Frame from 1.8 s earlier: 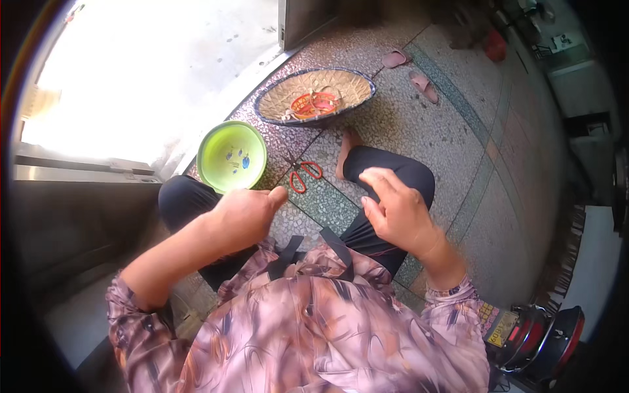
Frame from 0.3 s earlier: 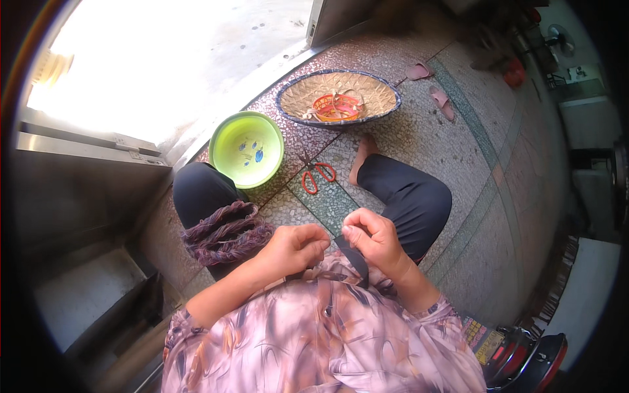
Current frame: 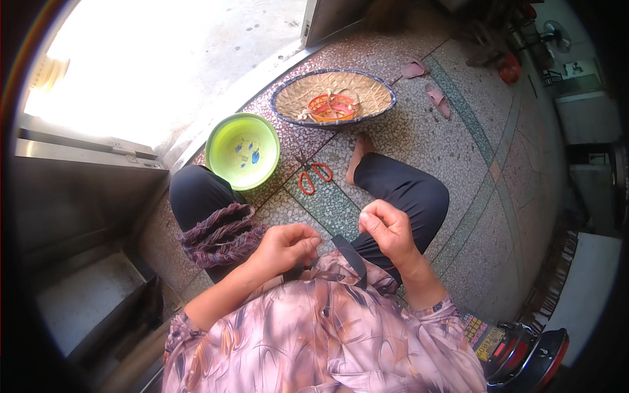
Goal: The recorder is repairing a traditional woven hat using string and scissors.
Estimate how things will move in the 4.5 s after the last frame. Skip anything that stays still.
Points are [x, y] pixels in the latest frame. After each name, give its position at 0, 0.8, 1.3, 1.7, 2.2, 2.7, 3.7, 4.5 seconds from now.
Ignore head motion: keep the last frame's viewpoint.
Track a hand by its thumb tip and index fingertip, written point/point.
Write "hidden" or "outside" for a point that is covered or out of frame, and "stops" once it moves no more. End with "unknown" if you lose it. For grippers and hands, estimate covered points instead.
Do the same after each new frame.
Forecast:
thin red thread: [344, 234] [324, 238] [323, 232] [322, 231] [331, 235] [388, 191] [419, 183] [420, 180]
sewing needle: hidden hidden hidden hidden hidden [307, 225] hidden [317, 233]
left hand: [317, 242]/[318, 243] [314, 239]/[315, 240] [316, 238]/[317, 239] [319, 239]/[319, 241] [319, 238]/[322, 238] [300, 225]/[305, 228] [310, 240]/[318, 239] [311, 236]/[317, 236]
right hand: [365, 215]/[366, 219] [335, 225]/[335, 222] [336, 235]/[333, 223] [330, 235]/[333, 233] [345, 224]/[348, 223] [439, 165]/[440, 165] [323, 235]/[318, 230] [331, 217]/[329, 216]

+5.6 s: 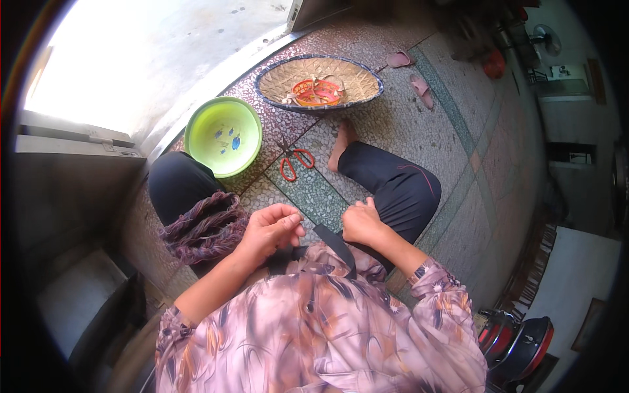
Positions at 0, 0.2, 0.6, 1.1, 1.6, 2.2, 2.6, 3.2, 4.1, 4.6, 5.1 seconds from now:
thin red thread: [417, 171] [415, 171] [417, 174] [244, 287] [190, 267] [111, 223] [114, 225] [116, 223] [118, 216] [121, 209] [124, 206]
sewing needle: [302, 218] [292, 211] [267, 191] [219, 151] [80, 218] [96, 213] [104, 194] [115, 194] [124, 185] [128, 184] [136, 175]
left hand: [295, 216]/[300, 218] [300, 218]/[305, 221] [320, 205]/[328, 207] [204, 162]/[219, 154] [88, 234]/[92, 214] [116, 243]/[120, 209] [126, 229]/[127, 195] [134, 226]/[136, 191] [140, 215]/[143, 183] [140, 212]/[145, 180] [146, 203]/[151, 170]
right hand: [345, 229]/[350, 223] [348, 211]/[348, 210] [346, 206]/[344, 207] [269, 286]/[251, 282] unknown

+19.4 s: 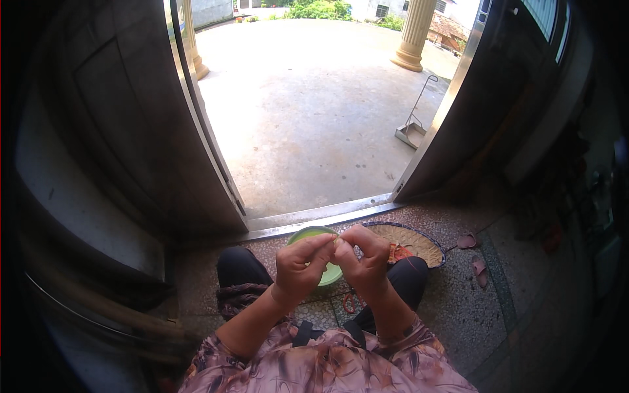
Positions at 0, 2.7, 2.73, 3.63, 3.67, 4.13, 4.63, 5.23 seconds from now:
thin red thread: [339, 237] [337, 236] [337, 236] [332, 234] [332, 234] [332, 236] [332, 236] [231, 214]
sewing needle: [336, 237] hidden hidden hidden hidden hidden [348, 227] [397, 241]
left hand: [331, 248]/[332, 239] [332, 247]/[332, 239] [332, 247]/[332, 240] [329, 246]/[330, 237] [329, 246]/[330, 237] [329, 248]/[332, 238] [317, 249]/[319, 242] [205, 216]/[208, 214]
right hand: [342, 242]/[342, 245] [340, 239]/[341, 242] [340, 239]/[341, 242] [336, 238]/[337, 234] [336, 238]/[337, 234] [340, 239]/[337, 237] [357, 225]/[350, 224] [402, 241]/[400, 243]

